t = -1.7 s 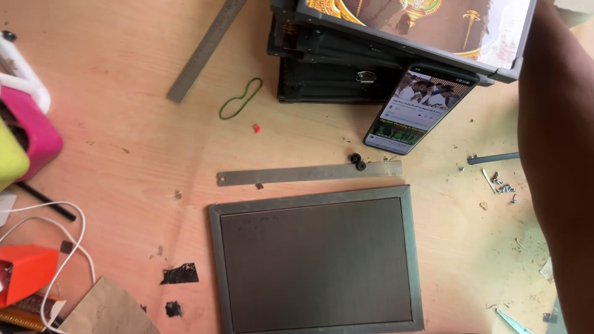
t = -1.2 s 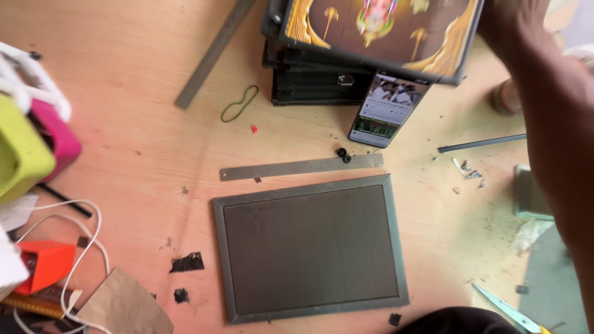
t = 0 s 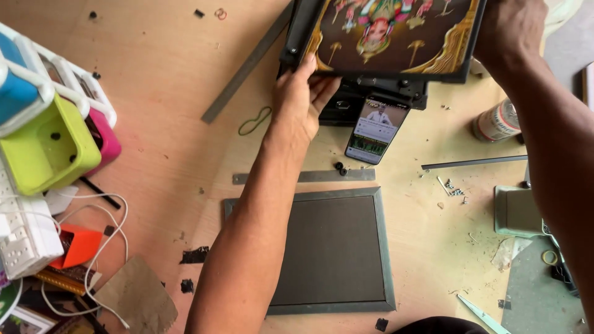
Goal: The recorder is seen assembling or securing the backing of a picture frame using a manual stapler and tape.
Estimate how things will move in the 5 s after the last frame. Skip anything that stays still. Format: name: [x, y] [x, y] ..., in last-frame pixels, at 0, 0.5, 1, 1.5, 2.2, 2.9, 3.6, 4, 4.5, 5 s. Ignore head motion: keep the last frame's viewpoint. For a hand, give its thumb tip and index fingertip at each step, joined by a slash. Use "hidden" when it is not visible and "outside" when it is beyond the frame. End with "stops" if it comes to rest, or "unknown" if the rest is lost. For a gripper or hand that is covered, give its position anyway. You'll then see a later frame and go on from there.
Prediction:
grey picture frame with dark backing: [311, 250] [311, 250] [311, 250] [311, 250] [311, 250] [311, 250] [293, 233] [295, 237] stops
metal staple gun with orange grip: hidden [486, 60] [431, 288] outside outside [405, 279] [387, 268] [396, 273] stops
framed colorful deity picture: [394, 19] [365, 21] [370, 64] stops
left hand: [314, 56]/[321, 62] [309, 40]/[315, 52] [362, 242]/[371, 236] outside [381, 326]/[366, 304] [337, 279]/[329, 262] [349, 281]/[336, 220] [353, 286]/[329, 214] stops
right hand: [461, 10]/[479, 13] [509, 82]/[522, 99] [462, 331]/[466, 300] outside outside [405, 276]/[423, 271] [395, 282]/[413, 276] [403, 286]/[425, 284] [405, 286]/[424, 282] [398, 283]/[411, 280]

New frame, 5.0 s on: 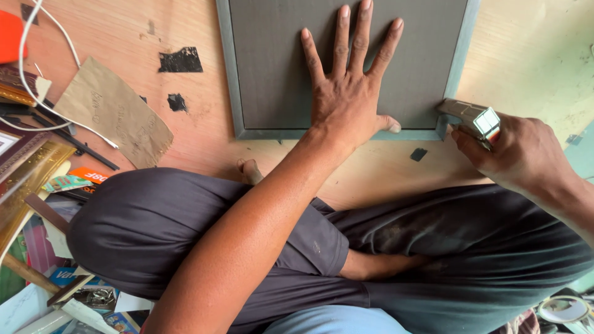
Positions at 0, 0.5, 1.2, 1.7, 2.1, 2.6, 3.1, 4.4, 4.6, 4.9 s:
grey picture frame with dark backing: [343, 58] [349, 60] [349, 60] [354, 55] [358, 59] [361, 74] [374, 45] [373, 82] [368, 80] [368, 76]
metal staple gun with orange grip: [473, 122] [512, 116] [514, 39] [513, 37] [532, 62] outside stops
left hand: [396, 133]/[395, 21] [395, 124]/[407, 20] [393, 123]/[397, 9] [387, 111]/[397, 3] [396, 124]/[405, 8] [348, 95]/[308, 30] [262, 27]/[234, 19] [368, 172]/[401, 111] [374, 160]/[414, 107] [378, 156]/[409, 97]
right hand: [457, 138]/[471, 135] [493, 122]/[506, 123] [495, 51]/[517, 65] [484, 54]/[514, 80] [500, 71]/[526, 86] [488, 123]/[544, 105] [416, 130]/[457, 88] [446, 137]/[442, 152] [448, 134]/[444, 148] [454, 123]/[472, 135]

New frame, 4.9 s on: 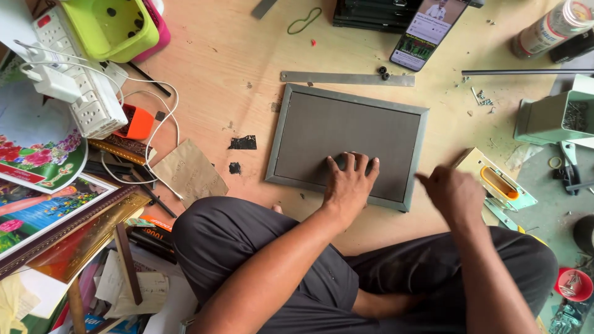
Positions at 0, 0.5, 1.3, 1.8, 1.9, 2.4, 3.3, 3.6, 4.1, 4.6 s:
grey picture frame with dark backing: [347, 148] [346, 151] [344, 150] [344, 149] [343, 148] [342, 146] [341, 141] [342, 155] [328, 150] [323, 148]
metal staple gun with orange grip: [495, 184] [495, 184] [495, 184] [495, 184] [495, 184] [495, 184] [495, 184] [495, 184] [495, 184] [476, 180]
steel ruler: [347, 79] [347, 79] [347, 79] [346, 64] [337, 58] [283, 23] [267, 47] stops
steel ruler: [264, 8] [264, 8] [264, 8] [264, 8] [264, 8] outside hidden hidden hidden hidden
left hand: [362, 204]/[375, 159] [361, 184]/[377, 156] [356, 194]/[374, 155] [358, 191]/[372, 153] [357, 195]/[373, 154] [357, 186]/[370, 153] [354, 154]/[339, 121] [297, 129]/[263, 115] [342, 175]/[327, 133] [366, 200]/[365, 143]
right hand: [410, 177]/[427, 187] [383, 91]/[378, 72] [416, 93]/[423, 83] [394, 99]/[407, 92] [381, 91]/[392, 85] [319, 45]/[324, 50] [424, 157]/[438, 152] [414, 174]/[422, 167] [388, 203]/[402, 156] [457, 202]/[496, 186]

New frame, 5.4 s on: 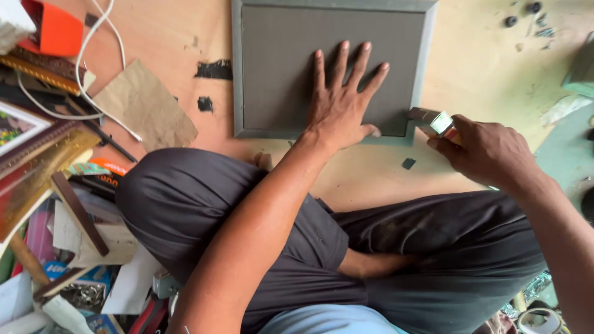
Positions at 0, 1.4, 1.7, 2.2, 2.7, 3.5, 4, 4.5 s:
grey picture frame with dark backing: [329, 71] [327, 71] [325, 71] [326, 68] [324, 67] [340, 85] [320, 71] [323, 62]
metal staple gun with orange grip: [436, 125] [458, 96] [454, 68] [453, 65] [448, 96] [371, 197] [420, 148] [438, 142]
left hand: [375, 138]/[384, 65] [383, 131]/[389, 62] [374, 126]/[376, 54] [354, 97]/[378, 50] [368, 116]/[373, 45] [314, 1]/outside [322, 102]/[306, 26] [347, 100]/[327, 28]
right hand: [433, 142]/[454, 137] [454, 108]/[470, 112] [449, 76]/[468, 87] [440, 75]/[465, 95] [447, 93]/[464, 114] [392, 169]/[370, 171] [426, 148]/[420, 148] [445, 143]/[431, 143]

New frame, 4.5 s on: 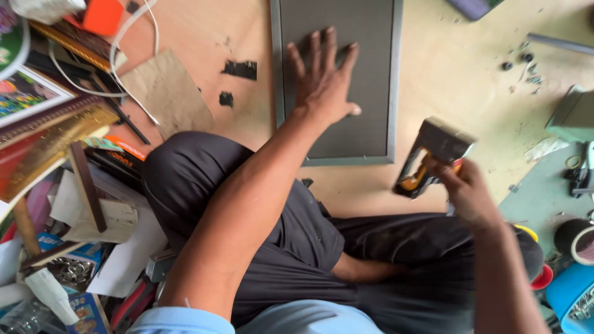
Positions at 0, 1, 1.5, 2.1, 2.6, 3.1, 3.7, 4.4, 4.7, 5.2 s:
grey picture frame with dark backing: [336, 74] [335, 81] [338, 79] [336, 78] [337, 81] [335, 81] [332, 79] [330, 77] [337, 90] [320, 133]
metal staple gun with orange grip: [432, 158] [407, 152] [408, 156] [417, 160] [419, 116] [413, 118] [413, 111] [432, 119] [432, 192] [377, 262]
left hand: [352, 113]/[343, 45] [370, 118]/[368, 35] [373, 120]/[370, 31] [371, 119]/[370, 29] [371, 106]/[360, 20] [368, 100]/[362, 17] [369, 99]/[360, 10] [360, 99]/[356, 10] [373, 113]/[359, 35] [351, 175]/[380, 226]
right hand: [437, 160]/[423, 160] [400, 165]/[412, 170] [397, 165]/[407, 172] [408, 165]/[426, 177] [412, 128]/[430, 137] [405, 129]/[425, 144] [403, 118]/[422, 131] [421, 122]/[422, 117] [444, 196]/[429, 205] [388, 234]/[361, 241]

